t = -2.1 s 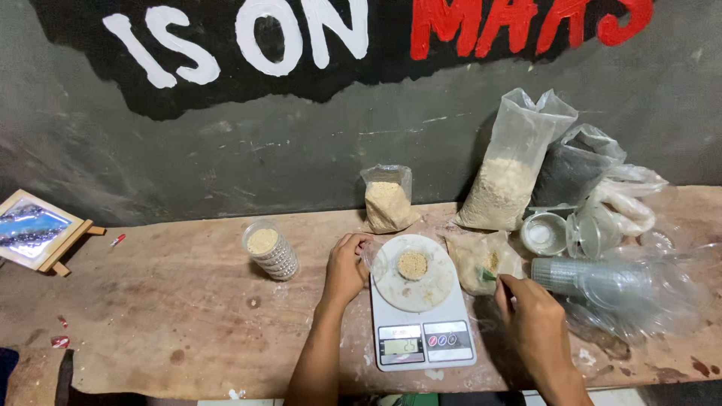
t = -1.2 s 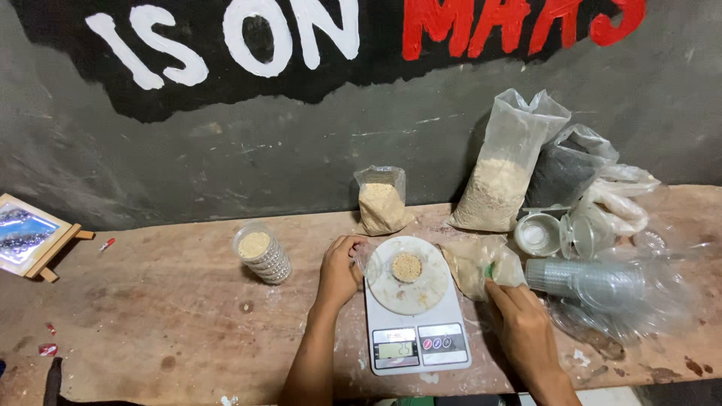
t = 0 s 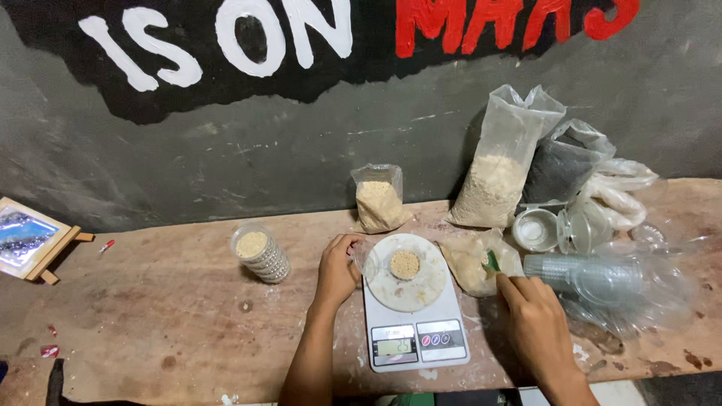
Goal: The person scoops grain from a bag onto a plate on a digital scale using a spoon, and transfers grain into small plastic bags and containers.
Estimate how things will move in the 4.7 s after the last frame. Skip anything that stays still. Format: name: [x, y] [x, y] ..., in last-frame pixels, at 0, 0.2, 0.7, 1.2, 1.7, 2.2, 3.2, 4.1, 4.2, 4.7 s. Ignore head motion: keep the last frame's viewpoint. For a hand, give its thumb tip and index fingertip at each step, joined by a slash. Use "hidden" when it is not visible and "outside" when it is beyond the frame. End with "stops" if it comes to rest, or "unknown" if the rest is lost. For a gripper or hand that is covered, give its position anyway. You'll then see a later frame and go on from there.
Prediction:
green plastic spoon: [495, 266] [492, 262] [483, 262] [488, 265] [495, 271] [482, 275] [496, 274] [505, 280] [507, 284] [519, 280]
right hand: [497, 301]/[498, 286] [504, 295]/[495, 265] [485, 290]/[483, 271] [495, 290]/[489, 276] [501, 305]/[501, 281] [492, 293]/[494, 280] [512, 292]/[511, 286] [526, 298]/[525, 294] [532, 304]/[533, 297] [548, 301]/[549, 296]

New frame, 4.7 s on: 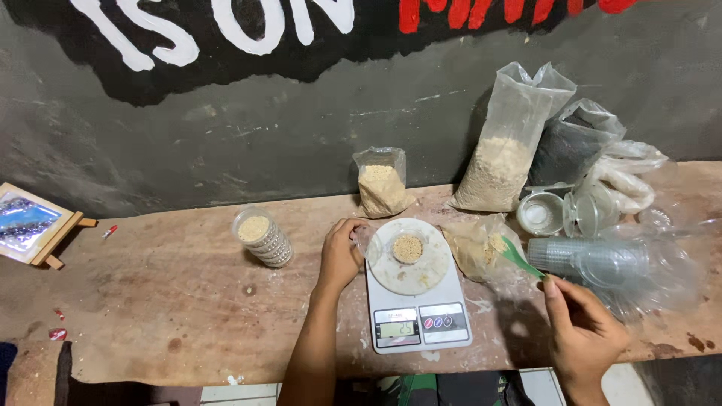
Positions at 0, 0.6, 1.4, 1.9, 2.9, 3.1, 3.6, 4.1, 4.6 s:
green plastic spoon: [523, 264] [442, 246] [432, 247] [423, 251] [434, 245] [442, 242] [528, 247] [499, 260] [484, 254]
right hand: [552, 285]/[554, 280] [466, 266]/[466, 255] [461, 276]/[456, 261] [456, 276]/[446, 258] [462, 262]/[457, 250] [475, 259]/[473, 246] [552, 262]/[552, 261] [509, 294]/[507, 269] [489, 287]/[491, 264]

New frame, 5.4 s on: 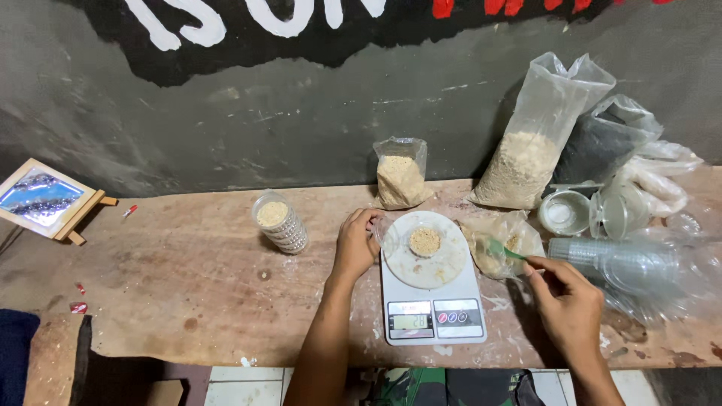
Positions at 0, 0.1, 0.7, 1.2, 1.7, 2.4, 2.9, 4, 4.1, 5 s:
green plastic spoon: [508, 253] [509, 253] [519, 257] [529, 259] [538, 263] [530, 259] [458, 243] [442, 241] stops
right hand: [528, 269]/[527, 262] [528, 270]/[529, 263] [537, 271]/[538, 267] [553, 276]/[556, 271] [569, 279]/[571, 277] [560, 276]/[563, 273] [479, 261]/[485, 253] [461, 267]/[461, 254] stops

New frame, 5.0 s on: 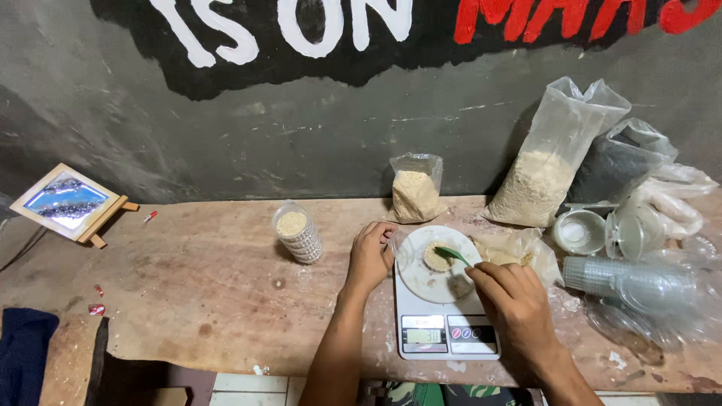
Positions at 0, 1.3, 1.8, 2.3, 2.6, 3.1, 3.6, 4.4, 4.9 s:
green plastic spoon: [456, 255] [451, 262] [458, 254] [471, 253] [499, 254] [558, 283] [534, 268] [530, 269] [517, 272]
right hand: [476, 281]/[471, 269] [472, 286]/[471, 275] [476, 280]/[473, 266] [491, 276]/[493, 263] [521, 276]/[528, 268] [573, 292]/[582, 295] [537, 286]/[539, 277] [536, 288]/[540, 280] [528, 282]/[530, 281]

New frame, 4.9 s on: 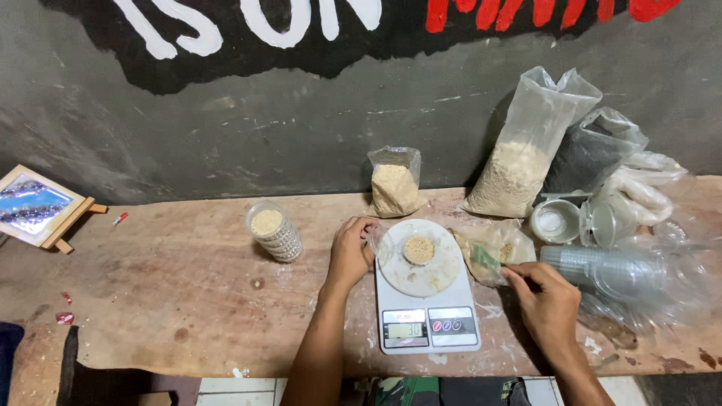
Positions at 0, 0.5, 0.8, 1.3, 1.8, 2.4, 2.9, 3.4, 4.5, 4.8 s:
green plastic spoon: [494, 263] [505, 262] [509, 263] [513, 264] [527, 270] [531, 272] [534, 271] [535, 271] [450, 256] [437, 254]
right hand: [505, 272]/[507, 271] [521, 273]/[524, 272] [527, 275]/[528, 277] [531, 275]/[535, 276] [548, 281]/[551, 282] [557, 285]/[562, 288] [559, 283]/[565, 287] [562, 284]/[568, 288] [475, 267]/[478, 264] [458, 264]/[461, 263]

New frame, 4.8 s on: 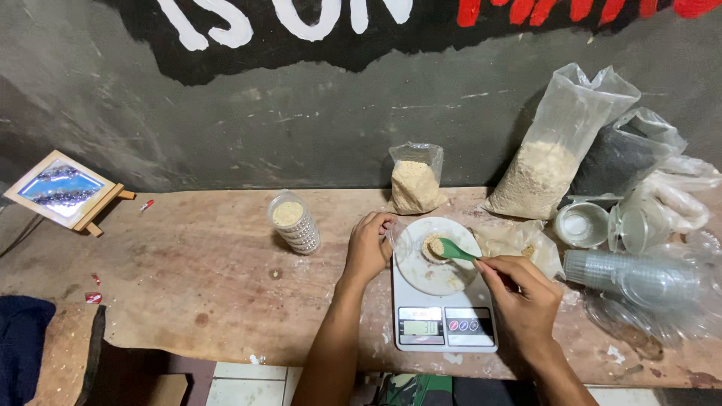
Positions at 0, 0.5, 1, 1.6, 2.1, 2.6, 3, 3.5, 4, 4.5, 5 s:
green plastic spoon: [459, 254] [454, 253] [458, 246] [451, 252] [458, 242] [466, 243] [521, 245] [552, 265] [517, 252] [509, 256] [508, 254]
right hand: [480, 265]/[484, 263] [469, 270]/[472, 259] [477, 264]/[474, 256] [472, 271]/[469, 262] [474, 263]/[476, 255] [484, 261]/[490, 254] [536, 263]/[545, 260] [560, 276]/[566, 282] [528, 271]/[525, 265] [522, 272]/[523, 269] [524, 264]/[524, 261]

